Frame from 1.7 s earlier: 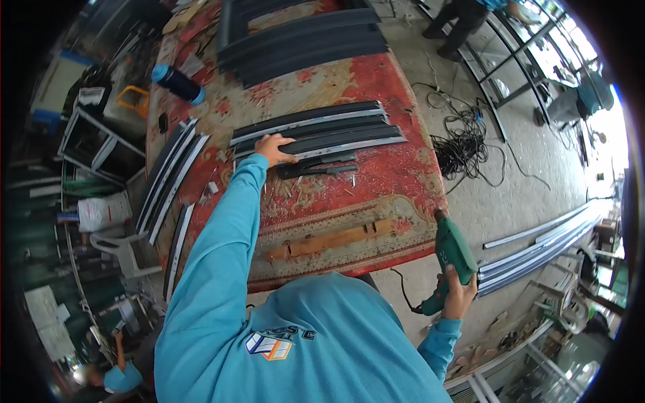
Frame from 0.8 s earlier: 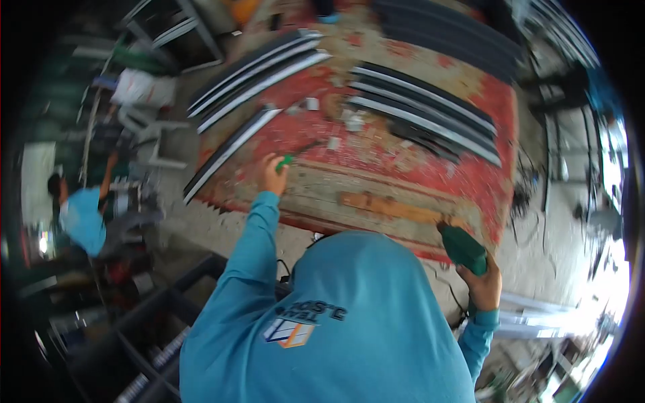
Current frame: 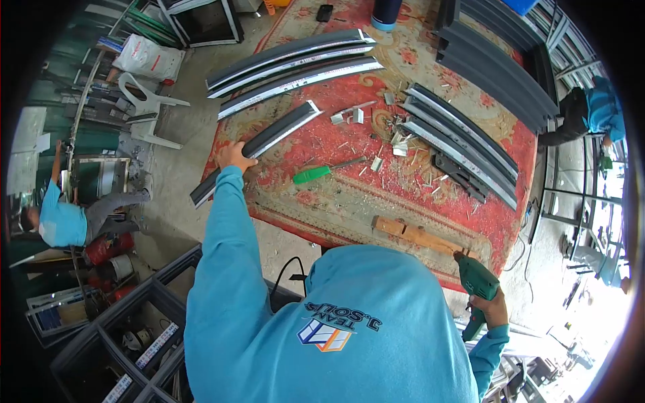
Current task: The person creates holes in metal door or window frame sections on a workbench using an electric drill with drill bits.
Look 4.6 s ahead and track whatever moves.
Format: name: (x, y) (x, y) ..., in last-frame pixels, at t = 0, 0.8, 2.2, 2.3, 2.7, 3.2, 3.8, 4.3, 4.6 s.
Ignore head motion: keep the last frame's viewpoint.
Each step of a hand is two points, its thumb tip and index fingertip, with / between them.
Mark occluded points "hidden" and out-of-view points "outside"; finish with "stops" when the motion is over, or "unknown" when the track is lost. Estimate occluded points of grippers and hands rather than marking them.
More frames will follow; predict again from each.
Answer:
green electric drill: (477, 279) (491, 304) (505, 286) (506, 284) (505, 281) (504, 279) (502, 277) stops
dark metal frame section with white strip: (256, 148) (401, 217) (413, 238) (413, 238) (412, 237) stops
left hand: (256, 166)/(242, 146) (397, 236)/(397, 202) (439, 257)/(442, 237) stops
right hand: (474, 297)/(482, 282) (493, 315)/(490, 309) (503, 300)/(512, 286) (505, 297)/(514, 283) (505, 293)/(513, 280) (504, 292)/(512, 278) (501, 291)/(511, 276) (503, 285)/(511, 270) (500, 287)/(510, 270)

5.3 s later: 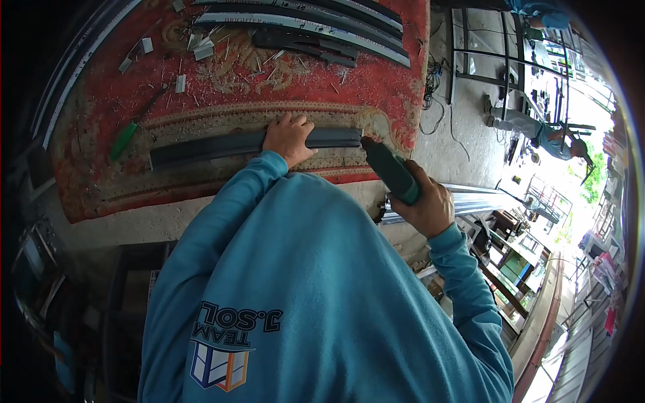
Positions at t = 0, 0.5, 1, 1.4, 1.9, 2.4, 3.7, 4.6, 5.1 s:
green electric drill: (392, 171) (394, 162) (408, 133) (397, 159) (412, 146) (408, 170) (397, 165) (392, 167) (409, 159)
right hand: (395, 198)/(409, 161) (397, 187)/(412, 149) (414, 145)/(419, 131) (402, 181)/(412, 149) (418, 154)/(422, 146) (411, 188)/(419, 171) (399, 186)/(413, 157) (398, 192)/(406, 157) (416, 168)/(419, 155)

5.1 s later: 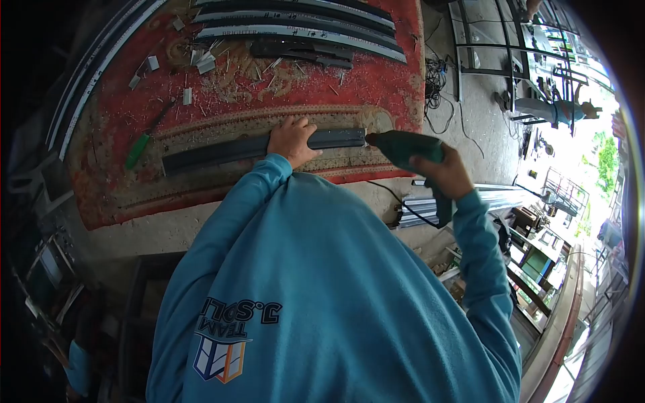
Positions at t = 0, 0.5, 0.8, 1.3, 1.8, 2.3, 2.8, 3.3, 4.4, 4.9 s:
green electric drill: (408, 150) (438, 175) (435, 187) (426, 195) (247, 183) (227, 182) (229, 182) (228, 181) (207, 180) (223, 168)
dark metal frame section with white strip: (263, 146) (269, 146) (271, 145) (311, 143) (257, 141) (256, 142) (258, 141) (257, 142) (264, 138) (262, 138)
left hand: (319, 152)/(312, 128) (312, 156)/(308, 121) (238, 167)/(227, 134) (305, 157)/(297, 130) (288, 130)/(292, 116) (304, 148)/(296, 133) (303, 148)/(296, 134) (303, 150)/(296, 136) (302, 146)/(297, 130) (299, 139)/(294, 124)
right hand: (415, 158)/(419, 146) (438, 193)/(447, 174) (437, 203)/(441, 190) (428, 220)/(436, 203) (254, 214)/(269, 160) (233, 210)/(243, 161) (233, 212)/(247, 164) (232, 211)/(244, 162) (219, 205)/(210, 158) (229, 193)/(231, 152)

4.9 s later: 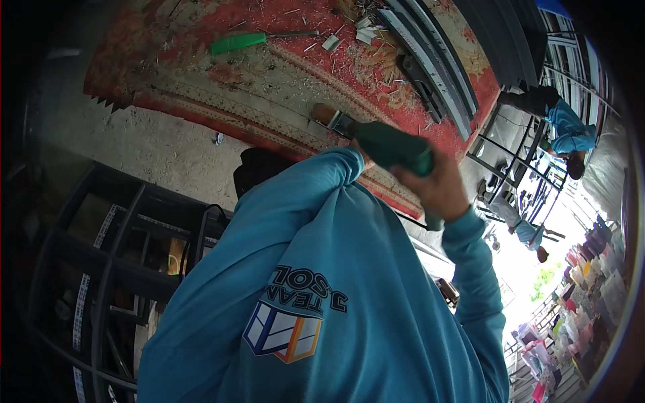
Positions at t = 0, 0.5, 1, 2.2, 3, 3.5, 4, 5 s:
green electric drill: (393, 148) (395, 156) (399, 149) (396, 136) (398, 147) (406, 154) (486, 200) (445, 196)
dark metal frame section with white strip: (344, 125) (343, 125) (342, 124) (341, 125) (340, 125) (329, 120) (389, 155) (403, 165)
left hand: (376, 148)/(380, 134) (380, 148)/(383, 134) (383, 150)/(386, 136) (392, 151)/(394, 139) (380, 159)/(376, 150) (400, 145)/(397, 128) (375, 167)/(379, 139) (375, 165)/(377, 132)
right hand: (394, 173)/(405, 141) (399, 183)/(412, 150) (399, 175)/(415, 144) (401, 162)/(413, 126) (397, 174)/(412, 140) (409, 182)/(422, 145) (480, 219)/(488, 206) (449, 214)/(440, 197)

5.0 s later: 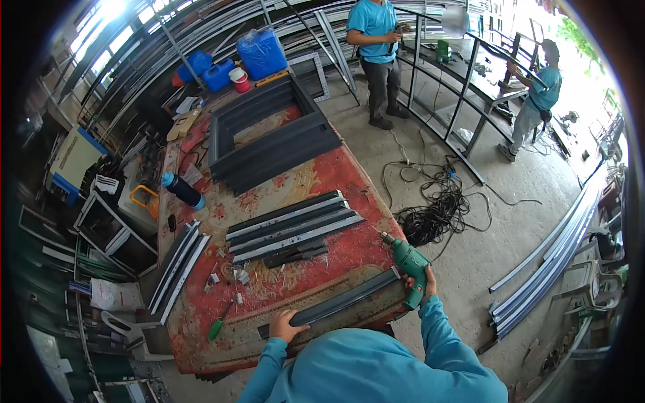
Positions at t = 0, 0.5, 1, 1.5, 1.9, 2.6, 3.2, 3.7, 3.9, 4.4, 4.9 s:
green electric drill: (409, 262) (404, 264) (400, 265) (399, 266) (399, 265) (396, 253) (395, 265) stops
dark metal frame section with white strip: (335, 303) (314, 294) (294, 239) (284, 231) stops
left hand: (311, 327)/(296, 309) (285, 331)/(270, 317) (263, 271)/(253, 252) (263, 237)/(259, 238) (242, 274)/(242, 270) outside (266, 350)/(264, 338) (310, 390)/(310, 389) (300, 380)/(300, 378) (300, 374)/(300, 372) (301, 372)/(300, 371)
right hand: (432, 263)/(411, 266) (423, 263)/(405, 270) (418, 265)/(402, 273) (417, 264)/(402, 271) (420, 258)/(399, 269) (425, 250)/(405, 263) (367, 251)/(351, 268) (363, 257)/(346, 274) (366, 260)/(349, 276) (378, 261)/(359, 276) (371, 258)/(353, 274)

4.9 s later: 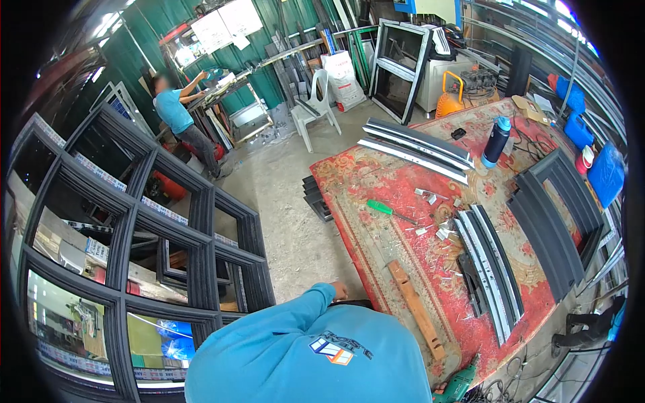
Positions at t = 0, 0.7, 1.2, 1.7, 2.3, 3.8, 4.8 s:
green electric drill: (460, 382) (461, 382) (457, 386) (449, 393) outside outside (445, 396)
dark metal frame section with white strip: (414, 157) (414, 157) (414, 157) (414, 157) (419, 162) (415, 303) (412, 297)
left hand: (346, 299)/(346, 297) (343, 306)/(342, 303) (350, 292)/(347, 291) (402, 195)/(406, 189) (415, 163)/(417, 156) (397, 293)/(417, 284) (415, 322)/(431, 313)
right hand: (472, 363)/(457, 346) (473, 374)/(459, 357) outside/(453, 385) outside/(443, 395) outside outside outside

